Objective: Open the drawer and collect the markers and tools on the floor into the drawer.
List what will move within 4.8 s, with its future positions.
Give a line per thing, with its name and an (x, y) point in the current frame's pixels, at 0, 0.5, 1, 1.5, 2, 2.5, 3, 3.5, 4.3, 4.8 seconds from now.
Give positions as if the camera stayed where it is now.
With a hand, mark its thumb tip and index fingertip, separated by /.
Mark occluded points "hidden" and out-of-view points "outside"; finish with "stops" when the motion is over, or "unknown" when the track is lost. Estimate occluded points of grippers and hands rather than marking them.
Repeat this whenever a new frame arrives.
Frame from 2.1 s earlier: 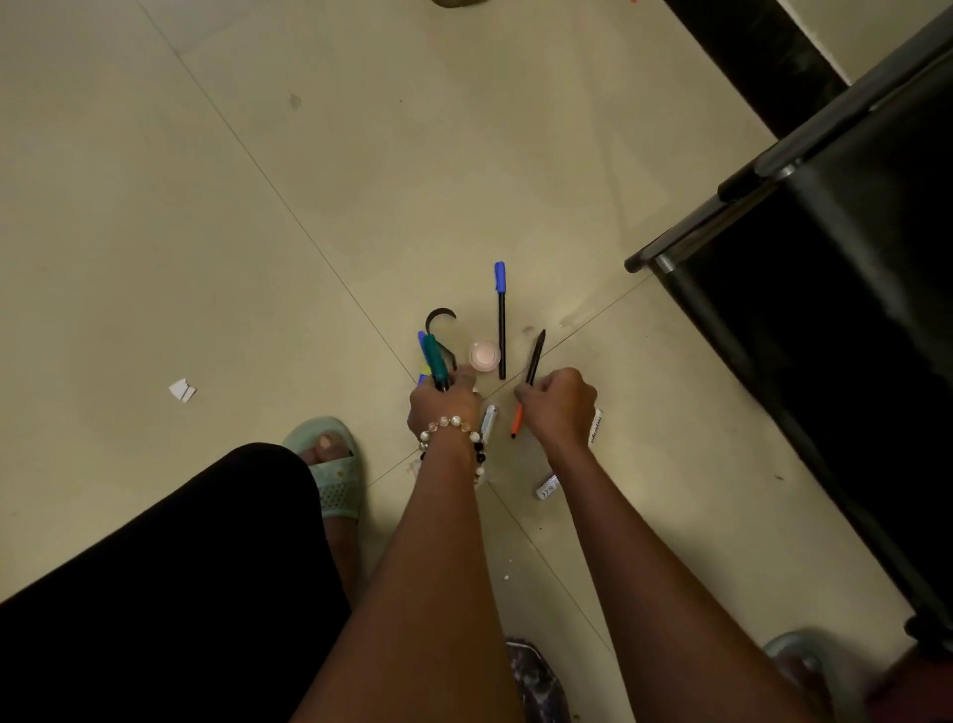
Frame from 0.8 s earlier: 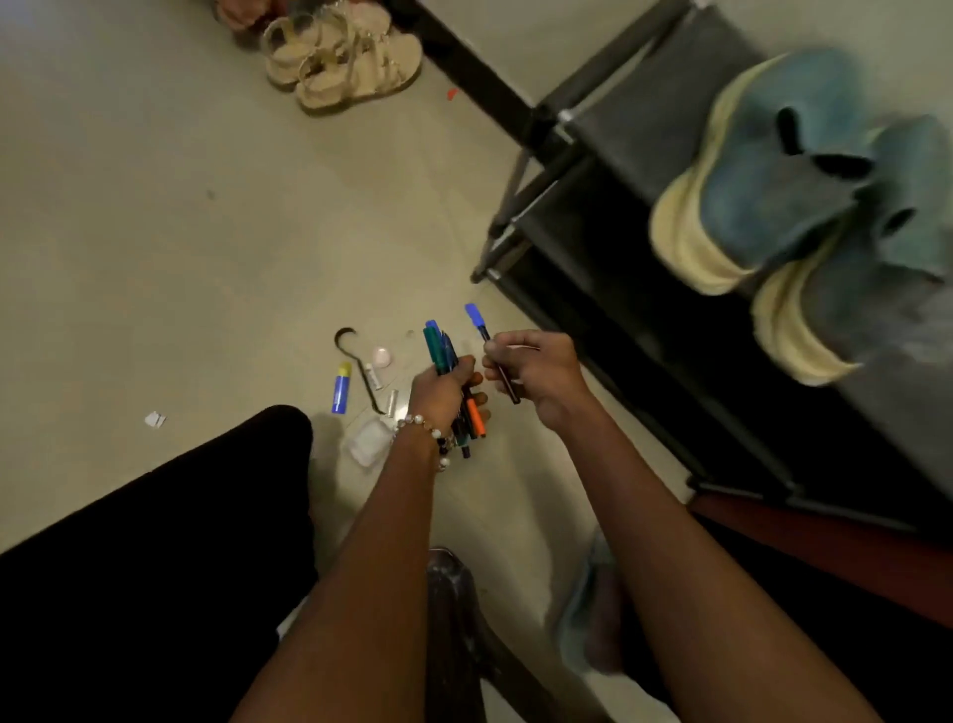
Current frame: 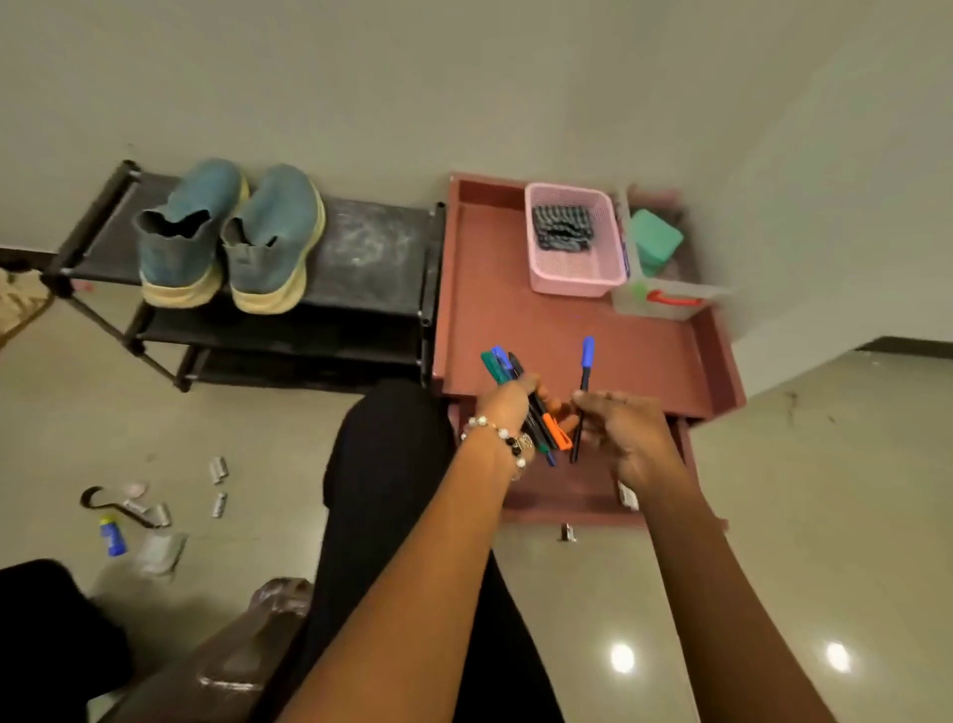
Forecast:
black pen with blue cap: (581, 400) (605, 470) (610, 462) stops
black and orange pen: (541, 404) (546, 482) (545, 476) (562, 482) (586, 475) (605, 473) stops
black pen with blue cap: (521, 391) (534, 443) (535, 443) (545, 448) (531, 440) (545, 459) (570, 470) (593, 470) (600, 467) (599, 460)
thin blue ballpoint pen: (545, 450) hidden hidden hidden hidden (542, 493) (551, 485) (550, 468) (549, 443) (568, 460)
teal marker: (511, 392) (532, 451) (532, 444) (539, 443) (527, 436) (528, 433) (546, 446) (529, 439) (530, 437) (541, 443)
left hand: (538, 381)/(546, 389) (556, 455)/(545, 463) (548, 447)/(537, 455) (568, 460)/(558, 464) (545, 435)/(541, 446) (543, 451)/(550, 451) (566, 460)/(556, 461) (537, 455)/(532, 451) (554, 454)/(541, 452) (556, 453)/(553, 455)
right hand: (571, 401)/(575, 404) (599, 465)/(613, 472) (607, 467)/(626, 467) (567, 475)/(564, 462) (585, 470)/(591, 469) (619, 462)/(627, 464) (566, 453)/(561, 460) (584, 465)/(601, 463) (619, 474)/(623, 471) (559, 476)/(559, 465)

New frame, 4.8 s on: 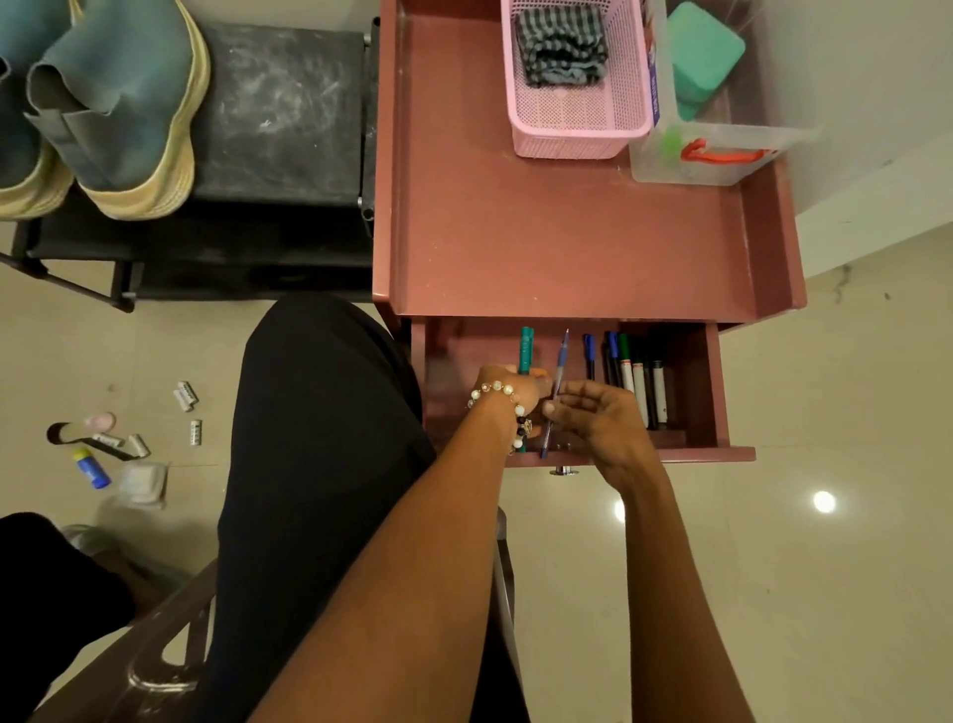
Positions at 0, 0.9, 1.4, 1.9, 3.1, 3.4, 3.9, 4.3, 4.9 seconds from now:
thin blue ballpoint pen: (555, 394) (594, 377) hidden hidden (591, 398) (591, 398) hidden hidden hidden
teal marker: (524, 368) (517, 359) (580, 375) (590, 373) (586, 391) (586, 391) hidden hidden hidden
white battery: (188, 394) (188, 394) (188, 394) (188, 394) (188, 394) (188, 394) (188, 394) (185, 392) (144, 435)
white battery: (180, 398) (180, 398) (180, 398) (180, 398) (180, 398) (180, 398) (180, 398) (180, 398) (145, 400)
left hand: (543, 379)/(540, 380) (522, 361)/(520, 362) (530, 366)/(527, 373) (528, 375)/(527, 381) (343, 277)/(357, 261) outside outside (87, 442)/(87, 440) (107, 413)/(128, 410)
right hand: (545, 410)/(546, 395) (602, 375)/(608, 375) (561, 386)/(575, 384) (584, 398)/(612, 388) (464, 301)/(452, 287) (27, 252)/(7, 255) (112, 399)/(117, 405) (185, 395)/(174, 387) (142, 412)/(132, 386)

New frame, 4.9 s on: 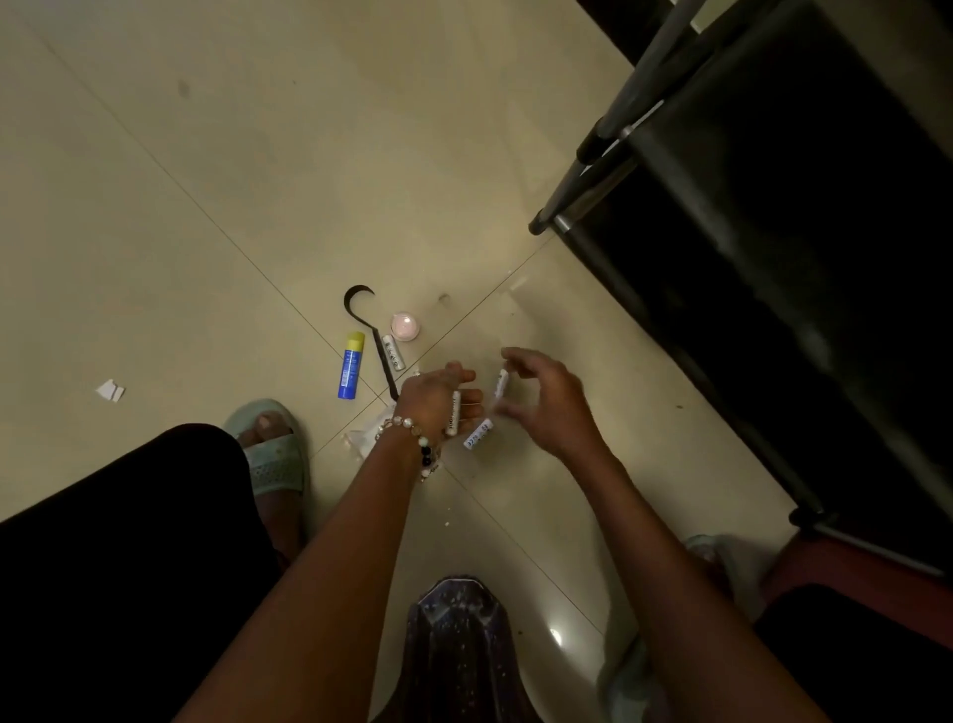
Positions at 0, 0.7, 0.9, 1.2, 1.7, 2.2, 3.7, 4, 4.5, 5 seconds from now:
white battery: (502, 385) (444, 435) hidden hidden hidden hidden hidden hidden hidden hidden
white battery: (478, 434) (478, 434) (478, 434) (440, 429) (362, 432) hidden hidden hidden hidden hidden
white battery: (415, 387) (415, 387) (415, 387) (415, 387) (413, 390) (381, 412) hidden hidden hidden hidden
white battery: (393, 352) (393, 352) (393, 352) (393, 352) (393, 352) (393, 352) hidden hidden outside outside
left hand: (455, 362)/(477, 380) (436, 372)/(465, 405) (417, 392)/(435, 417) (388, 382)/(422, 412) (332, 370)/(361, 399) (358, 353)/(399, 386) unknown
right hand: (492, 402)/(502, 352) (485, 406)/(495, 401) (472, 422)/(493, 418) (430, 424)/(447, 401) (406, 373)/(421, 357) (371, 407)/(383, 396) unknown

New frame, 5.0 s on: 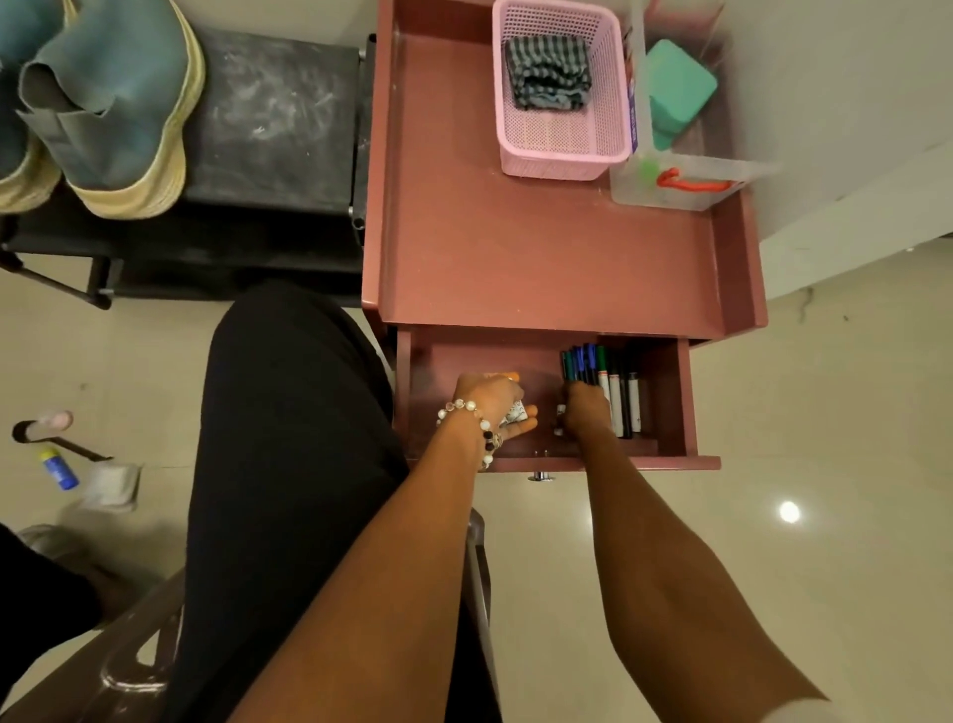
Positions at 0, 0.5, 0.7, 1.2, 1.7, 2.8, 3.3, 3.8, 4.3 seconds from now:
left hand: (519, 398)/(524, 383) (531, 406)/(524, 406) (524, 387)/(518, 391) (511, 385)/(507, 384) (506, 393)/(511, 387) (482, 393)/(496, 393) unknown
right hand: (567, 395)/(567, 397) (528, 429)/(521, 399) (536, 416)/(527, 384) (556, 410)/(557, 402) (575, 396)/(571, 387) (557, 400)/(562, 387) (564, 407)/(561, 399) (517, 407)/(515, 393) (541, 391)/(535, 374)

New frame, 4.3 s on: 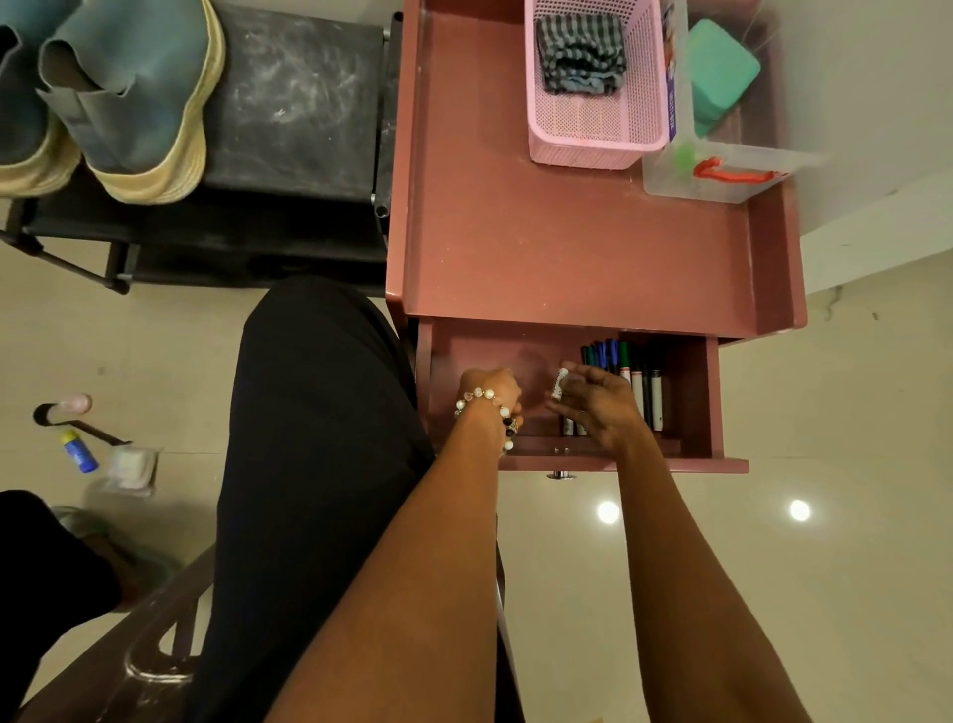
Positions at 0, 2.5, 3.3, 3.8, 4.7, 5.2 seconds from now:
left hand: (504, 380)/(519, 388) (468, 378)/(473, 378) (484, 372)/(489, 370) (488, 371)/(495, 371) outside outside
right hand: (563, 388)/(558, 369) (525, 411)/(528, 394) (527, 408)/(537, 395) (542, 398)/(541, 393) outside (17, 404)/(9, 410)

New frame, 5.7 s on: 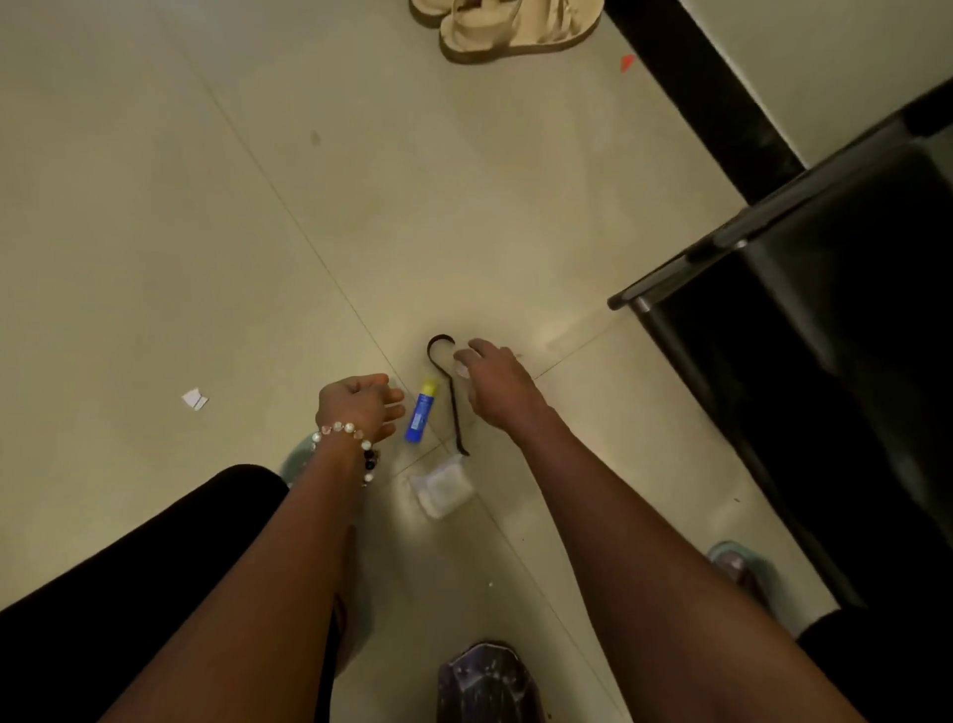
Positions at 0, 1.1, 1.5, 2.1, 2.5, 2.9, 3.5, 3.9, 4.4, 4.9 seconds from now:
black hook: (451, 385) (402, 389) (349, 408) (382, 427) (421, 427) (805, 643) hidden outside outside outside
blue glue stick with yellow cap: (421, 411) (421, 411) (425, 390) (407, 436) (452, 429) (878, 655) hidden outside outside outside
small plastic packet with white contents: (442, 487) (442, 487) (442, 487) (442, 487) (529, 474) outside hidden outside outside outside
left hand: (378, 387)/(388, 382) (417, 362)/(425, 392) (367, 386)/(374, 406) (406, 411)/(407, 426) (453, 408)/(456, 424) outside unknown
right hand: (482, 382)/(463, 352) (413, 424)/(412, 408) (421, 406)/(433, 371) (442, 509)/(428, 461) (516, 502)/(546, 463) outside unknown

